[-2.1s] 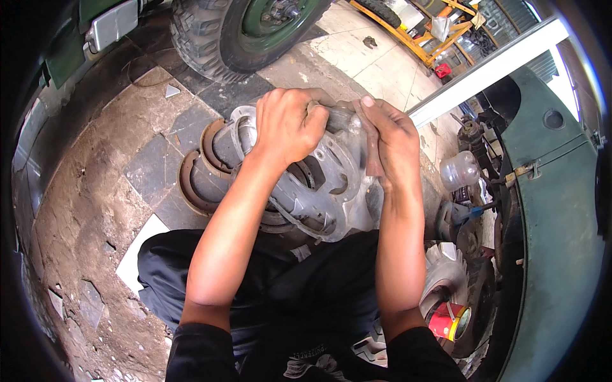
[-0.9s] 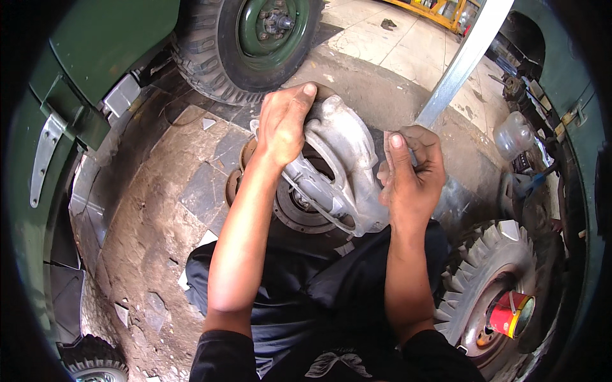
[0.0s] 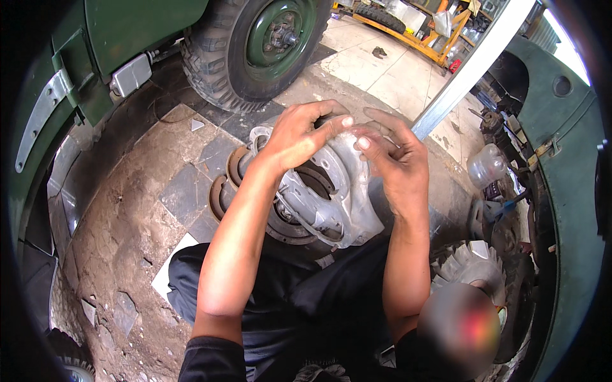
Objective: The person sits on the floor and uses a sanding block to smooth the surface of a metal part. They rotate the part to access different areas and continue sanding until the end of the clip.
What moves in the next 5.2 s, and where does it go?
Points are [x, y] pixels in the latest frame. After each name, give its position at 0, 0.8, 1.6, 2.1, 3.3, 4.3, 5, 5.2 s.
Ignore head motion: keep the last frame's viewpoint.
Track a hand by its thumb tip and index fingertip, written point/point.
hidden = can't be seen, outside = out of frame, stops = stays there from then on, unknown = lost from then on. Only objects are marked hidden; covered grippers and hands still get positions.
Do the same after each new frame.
silver cast metal housing: [335, 186] [332, 181] [323, 182] [324, 186] [323, 184] [325, 183] [332, 176] [331, 175]
folded reddish sandpaper: [368, 137] [366, 131] [353, 119] [347, 128] [350, 130] [339, 124] [406, 167] [387, 177]
left hand: [353, 124]/[346, 118] [346, 119]/[344, 117] [331, 119]/[335, 113] [335, 119]/[332, 123] [334, 106]/[334, 115] [324, 90]/[310, 87] [299, 91]/[309, 101] [302, 91]/[311, 106]
right hand: [363, 138]/[366, 117] [359, 139]/[362, 118] [341, 117]/[346, 116] [340, 132]/[347, 125] [357, 141]/[346, 124] [358, 139]/[347, 131] [395, 173]/[403, 164] [389, 180]/[393, 168]

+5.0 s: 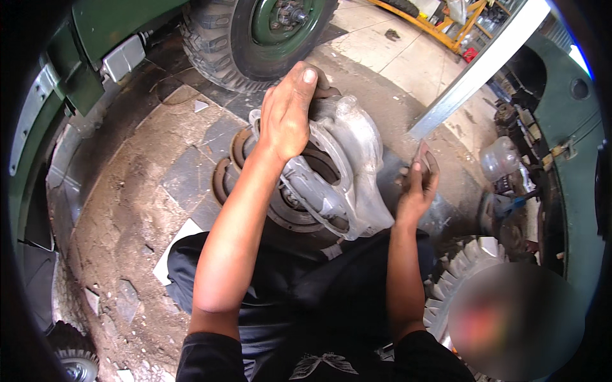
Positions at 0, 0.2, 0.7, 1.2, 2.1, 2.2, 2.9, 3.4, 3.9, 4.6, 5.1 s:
silver cast metal housing: [342, 164] [343, 163] [353, 162] [355, 161] [343, 172] [341, 173] [344, 176] [346, 176] [348, 168] [351, 155] [336, 157]
folded reddish sandpaper: [421, 157] [400, 165] [386, 166] [381, 169] [346, 118] [340, 110] [349, 115] [356, 113] [398, 151] [379, 147] [376, 145]
left hand: [306, 69]/[318, 80] [310, 69]/[320, 86] [312, 66]/[319, 82] [313, 61]/[336, 82] [310, 80]/[333, 95] [310, 79]/[331, 97] [305, 73]/[330, 99] [304, 75]/[323, 93] [307, 77]/[320, 89] [331, 103]/[313, 108] [299, 108]/[295, 96]
right hand: [409, 162]/[418, 152] [402, 169]/[406, 156] [386, 172]/[389, 161] [386, 173]/[385, 161] [360, 136]/[347, 119] [361, 128]/[347, 112] [366, 132]/[358, 119] [359, 128]/[358, 113] [393, 159]/[403, 150] [378, 156]/[387, 146] [377, 155]/[381, 145]

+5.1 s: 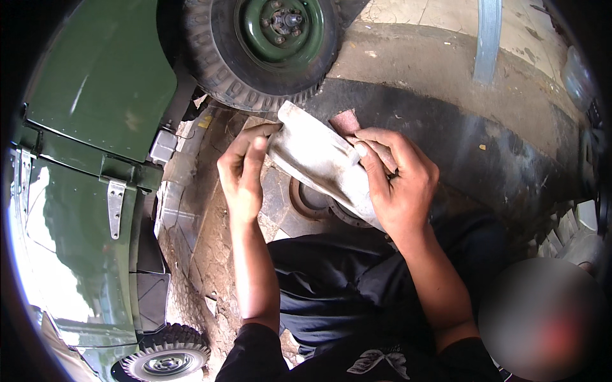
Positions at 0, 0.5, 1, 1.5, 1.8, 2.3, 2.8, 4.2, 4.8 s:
silver cast metal housing: [330, 162] [332, 170] [347, 179] [347, 179] [347, 179] [347, 179] [347, 179] [322, 177] [305, 184]
folded reddish sandpaper: [360, 137] [372, 133] [368, 141] [370, 148] [377, 147] [369, 144] [365, 139] [332, 192] [311, 182]
left hand: [266, 139]/[268, 126] [281, 127]/[275, 135] [328, 116]/[334, 99] [341, 147]/[346, 127] [354, 138]/[349, 121] [349, 164]/[346, 136] [344, 153]/[342, 138] [270, 96]/[316, 114] [246, 97]/[314, 117]
right hand: [367, 146]/[364, 134] [373, 146]/[373, 134] [371, 157]/[370, 127] [377, 154]/[385, 143] [378, 160]/[386, 143] [369, 157]/[368, 139] [360, 155]/[365, 135] [337, 188]/[324, 179] [318, 177]/[304, 169]

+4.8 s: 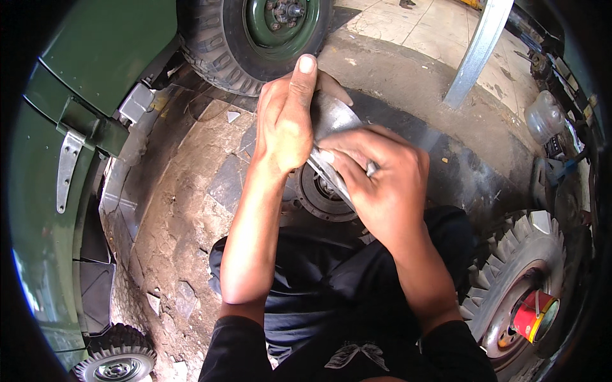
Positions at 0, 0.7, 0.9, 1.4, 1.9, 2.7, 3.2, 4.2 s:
silver cast metal housing: [344, 153] [347, 154] [348, 150] [370, 147] [369, 145] [360, 143] [351, 146] [359, 151]
folded reddish sandpaper: [335, 156] [341, 156] [340, 157] [422, 173] [400, 190] [383, 176] [379, 161] [420, 148]
left hand: [300, 54]/[341, 97] [292, 46]/[345, 97] [287, 43]/[343, 95] [290, 36]/[340, 86] [289, 40]/[334, 86] [315, 38]/[351, 84] [307, 38]/[345, 78] [342, 52]/[350, 72]
right hand: [342, 153]/[332, 142] [345, 154]/[337, 142] [346, 157]/[337, 145] [403, 170]/[414, 158] [387, 181]/[394, 170] [382, 166]/[380, 154] [380, 161]/[376, 149] [404, 137]/[414, 124]

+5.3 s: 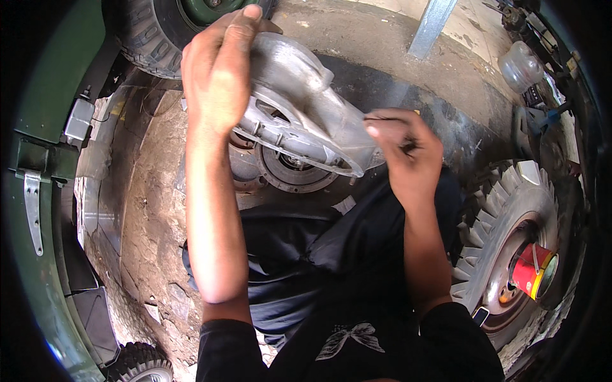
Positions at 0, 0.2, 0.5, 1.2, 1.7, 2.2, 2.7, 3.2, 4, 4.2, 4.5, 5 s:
folded reddish sandpaper: [392, 132] [405, 140] [356, 144] [382, 159] [349, 159] [373, 176] [367, 173] [370, 169] [345, 166] [373, 171] [357, 171] [384, 161]
left hand: [246, 9]/[268, 28] [254, 11]/[266, 25] [265, 19]/[265, 36] [260, 14]/[260, 27] [258, 18]/[257, 35] [250, 17]/[252, 21] [262, 4]/[263, 28] [267, 6]/[265, 35] [261, 19]/[261, 32] [267, 16]/[264, 31] [270, 20]/[260, 35] [256, 16]/[257, 33]
right hand: [371, 126]/[375, 114] [382, 137]/[386, 124] [358, 130]/[343, 118] [382, 145]/[363, 135] [358, 142]/[350, 133] [370, 160]/[369, 154] [351, 161]/[363, 154] [354, 157]/[364, 151] [332, 154]/[346, 150] [355, 159]/[362, 155] [341, 153]/[353, 151] [380, 143]/[387, 144]

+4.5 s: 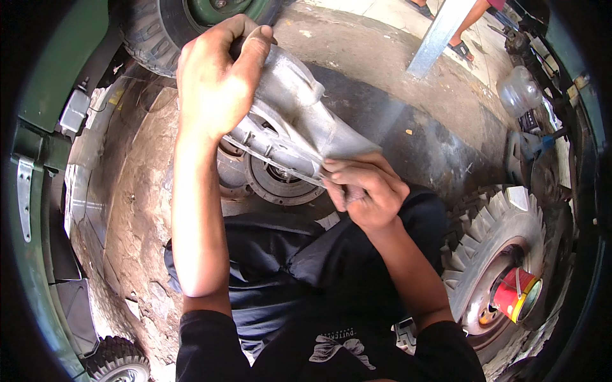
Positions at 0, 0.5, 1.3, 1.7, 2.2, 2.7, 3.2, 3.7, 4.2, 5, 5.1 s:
folded reddish sandpaper: [340, 191] [370, 182] [392, 166] [376, 160] [411, 143] [401, 146] [408, 155] [346, 147] [344, 147] [323, 131] [339, 136]
left hand: [267, 32]/[256, 45] [253, 27]/[253, 43] [254, 27]/[251, 40] [260, 25]/[256, 36] [240, 24]/[245, 21] [227, 29]/[245, 34] [236, 43]/[250, 42] [239, 40]/[256, 43] [244, 42]/[260, 46] [244, 45]/[261, 50] [246, 47]/[263, 52]
right hand: [326, 172]/[338, 171] [366, 164]/[374, 165] [367, 155]/[378, 154] [365, 150]/[367, 146] [398, 137]/[400, 137] [395, 141]/[397, 131] [391, 149]/[397, 139] [332, 135]/[327, 132] [325, 137]/[329, 130] [319, 138]/[311, 126] [331, 144]/[324, 129]

